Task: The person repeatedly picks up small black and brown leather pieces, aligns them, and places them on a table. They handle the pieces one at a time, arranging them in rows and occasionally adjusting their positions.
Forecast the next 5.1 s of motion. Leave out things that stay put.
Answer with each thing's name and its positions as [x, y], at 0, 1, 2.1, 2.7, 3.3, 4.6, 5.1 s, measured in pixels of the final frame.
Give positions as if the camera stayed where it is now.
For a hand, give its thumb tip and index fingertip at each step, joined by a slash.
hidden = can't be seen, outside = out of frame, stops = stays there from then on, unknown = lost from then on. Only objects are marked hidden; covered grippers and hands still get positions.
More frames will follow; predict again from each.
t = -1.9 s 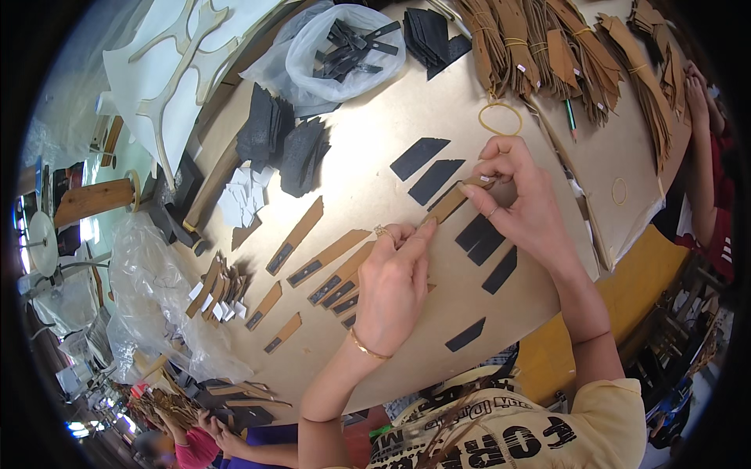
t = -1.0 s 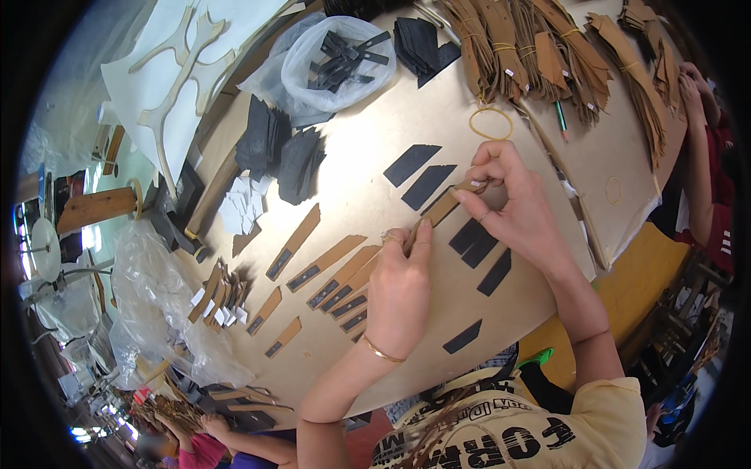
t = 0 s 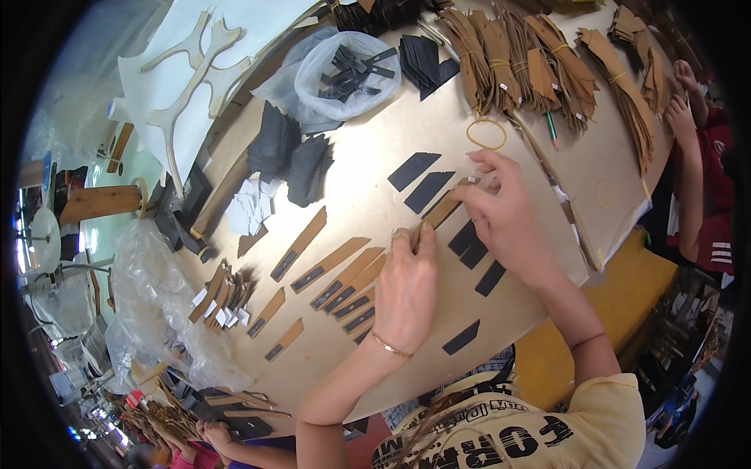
brown leather strip with black insert: [441, 211] [451, 198] [454, 196] [454, 194] [452, 196] [431, 220] [422, 274]
black angled leather piece: [438, 205] hidden [444, 206] [443, 205] [439, 207] [446, 203] [437, 264]
small white paper piece: hidden hidden hidden hidden [397, 240] [428, 223] hidden
left hand: [418, 262]/[422, 224] [437, 233]/[436, 221] [437, 223]/[426, 223] [245, 214]/[238, 215] [377, 233]/[370, 228] [403, 263]/[396, 255] [410, 316]/[375, 293]
right hand: [468, 201]/[462, 186] [454, 205]/[451, 199] [456, 193]/[454, 186] [455, 198]/[456, 194] [450, 198]/[449, 196] [449, 206]/[456, 174] [464, 236]/[469, 220]

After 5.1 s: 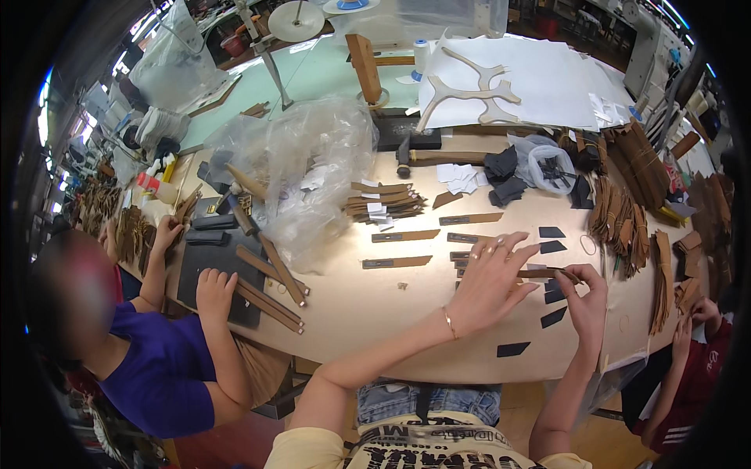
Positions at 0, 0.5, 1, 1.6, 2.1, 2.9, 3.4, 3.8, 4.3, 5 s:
brown leather strip with black insert: [537, 273] [403, 194] hidden hidden hidden hidden hidden hidden hidden hidden
brown leather strip with black insert: [397, 261] [397, 261] [400, 260] [467, 309] [530, 294] [548, 244] [550, 242] stops
left hand: [535, 277]/[532, 250] [391, 194]/[387, 188] [381, 269]/[388, 258] [442, 311]/[450, 307] [510, 296]/[515, 293] [524, 262]/[528, 253] [517, 265]/[535, 255] stops
right hand: [558, 276]/[564, 271] [512, 290]/[522, 274] [583, 319]/[586, 315] [557, 323]/[562, 315] [566, 277]/[539, 269] [557, 252]/[565, 233] [557, 252]/[566, 233] [557, 252]/[571, 231] [557, 251]/[570, 232] [564, 247]/[577, 227]

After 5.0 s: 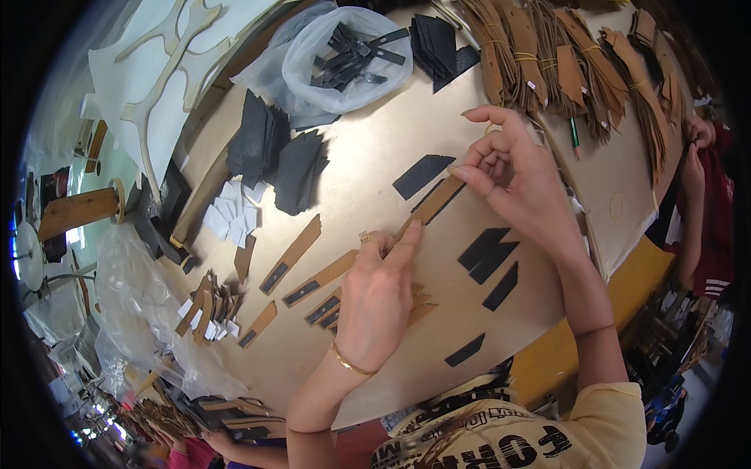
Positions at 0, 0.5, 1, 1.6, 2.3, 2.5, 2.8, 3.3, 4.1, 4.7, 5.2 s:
brown leather strip with black insert: [432, 203] [432, 202] [431, 197] [450, 183] [451, 183] [448, 182] [446, 186] [442, 186] [444, 188] [414, 221] [411, 207]
small white paper piece: hidden hidden hidden hidden hidden hidden hidden [373, 231] [394, 196] [402, 210] [400, 196]
small white paper piece: hidden hidden hidden hidden hidden hidden hidden [369, 230] [386, 190] [386, 189] [380, 189]
left hand: [399, 258]/[417, 220] [398, 257]/[416, 221] [397, 244]/[406, 217] [426, 220]/[416, 214] [418, 215]/[401, 211] [283, 225]/[277, 223] [229, 213]/[221, 209] [355, 256]/[371, 242] [394, 232]/[409, 218] [380, 223]/[390, 202] [380, 224]/[375, 213]
right hand: [464, 171]/[469, 120] [463, 176]/[462, 142] [444, 237]/[428, 207] [451, 190]/[449, 181] [454, 188]/[454, 183] [451, 189]/[454, 188] [448, 191]/[458, 190] [443, 197]/[446, 190] [442, 203]/[444, 194] [426, 247]/[424, 216] [437, 201]/[430, 177]

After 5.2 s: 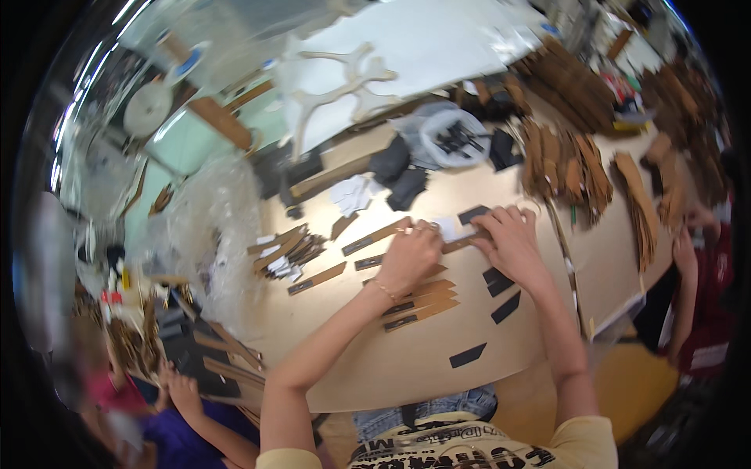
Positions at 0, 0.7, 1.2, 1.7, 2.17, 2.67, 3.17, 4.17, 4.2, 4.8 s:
brown leather strip with black insert: [460, 243] [297, 247] hidden hidden hidden hidden hidden hidden hidden hidden
small white paper piece: [444, 226] [335, 344] [362, 350] [378, 374] [366, 376] [385, 365] [420, 383] [444, 326] [445, 325] [451, 303]
brown leather strip with black insert: [421, 314] [421, 314] [421, 314] [421, 314] [422, 310] [417, 387] [458, 379] [474, 298] [475, 298] [496, 274]
left hand: [435, 250]/[435, 242] [337, 357]/[330, 354] [352, 357]/[353, 355] [376, 372]/[367, 374] [366, 372]/[375, 363] [417, 393]/[411, 372] [446, 385]/[442, 380] [451, 314]/[471, 297] [451, 314]/[471, 297] [468, 288]/[476, 279]
right hand: [477, 243]/[478, 225] [318, 246]/[327, 241] [359, 358]/[353, 344] [482, 349]/[488, 337] [449, 308]/[465, 296] [440, 386]/[446, 376] [480, 374]/[480, 357] [497, 298]/[494, 293] [497, 300]/[494, 295] [510, 272]/[511, 260]

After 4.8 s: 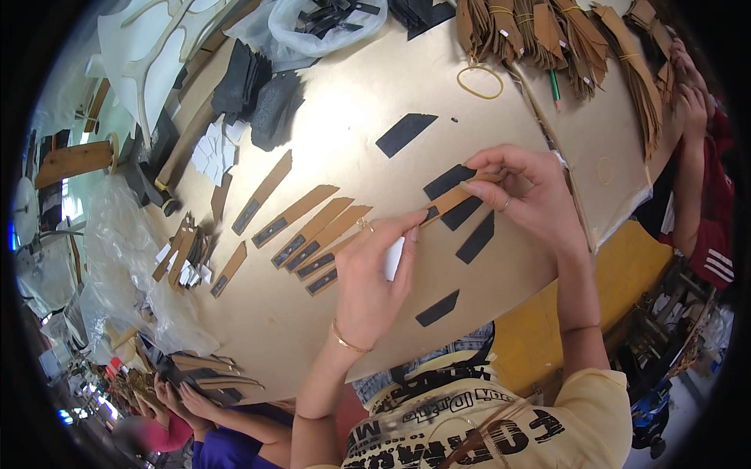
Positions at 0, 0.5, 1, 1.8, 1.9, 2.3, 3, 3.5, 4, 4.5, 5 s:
small white paper piece: [393, 258] [396, 279] [381, 277] [428, 314] [428, 329] [394, 363] [395, 355] [398, 355] [398, 354] [399, 337] hidden
brown leather strip with black insert: [451, 199] [448, 218] [452, 228] [476, 252] [473, 269] [441, 316] [432, 310] [433, 309] [433, 308] [435, 305] [432, 315]
left hand: [413, 228]/[422, 210] [422, 253]/[420, 226] [420, 246]/[417, 236] [444, 288]/[462, 266] [443, 307]/[459, 287] [407, 342]/[417, 329] [405, 338]/[413, 319] [404, 334]/[415, 318] [404, 332]/[414, 316] [407, 339]/[420, 311] [409, 338]/[424, 307]
right hand: [472, 187]/[470, 166] [477, 218]/[471, 194] [487, 210]/[489, 197] [496, 245]/[496, 201] [492, 263]/[495, 219] [463, 314]/[469, 276] [458, 302]/[469, 266] [458, 299]/[470, 263] [459, 296]/[468, 272] [459, 295]/[469, 271] [451, 342]/[434, 336]

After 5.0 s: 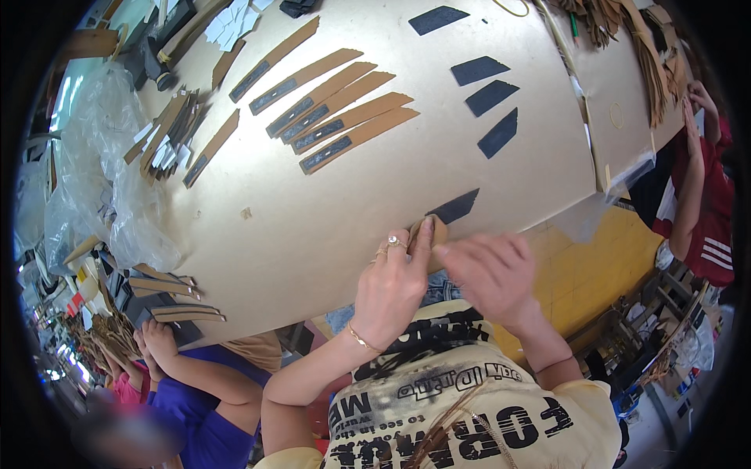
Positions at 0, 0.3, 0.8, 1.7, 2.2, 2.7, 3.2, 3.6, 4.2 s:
small white paper piece: hidden hidden hidden [407, 266] [397, 261] [419, 262] [420, 245] [401, 254] [425, 222]
brown leather strip with black insert: [439, 230] [447, 214] [448, 213] [441, 216] [445, 211] [459, 209] stops
left hand: [407, 261]/[429, 220] [406, 260]/[429, 217] [404, 262]/[428, 219] [405, 258]/[428, 218] [412, 242]/[419, 225] [432, 239]/[429, 231] [431, 230]/[427, 228] [417, 250]/[405, 205] [427, 226]/[415, 178]
right hand: [459, 265]/[444, 246] [480, 212]/[493, 190] [476, 206]/[505, 183] [472, 240]/[456, 208] [428, 236]/[435, 211] [458, 222]/[463, 207] [461, 224]/[464, 212] [464, 214]/[468, 204] [461, 215]/[466, 201]

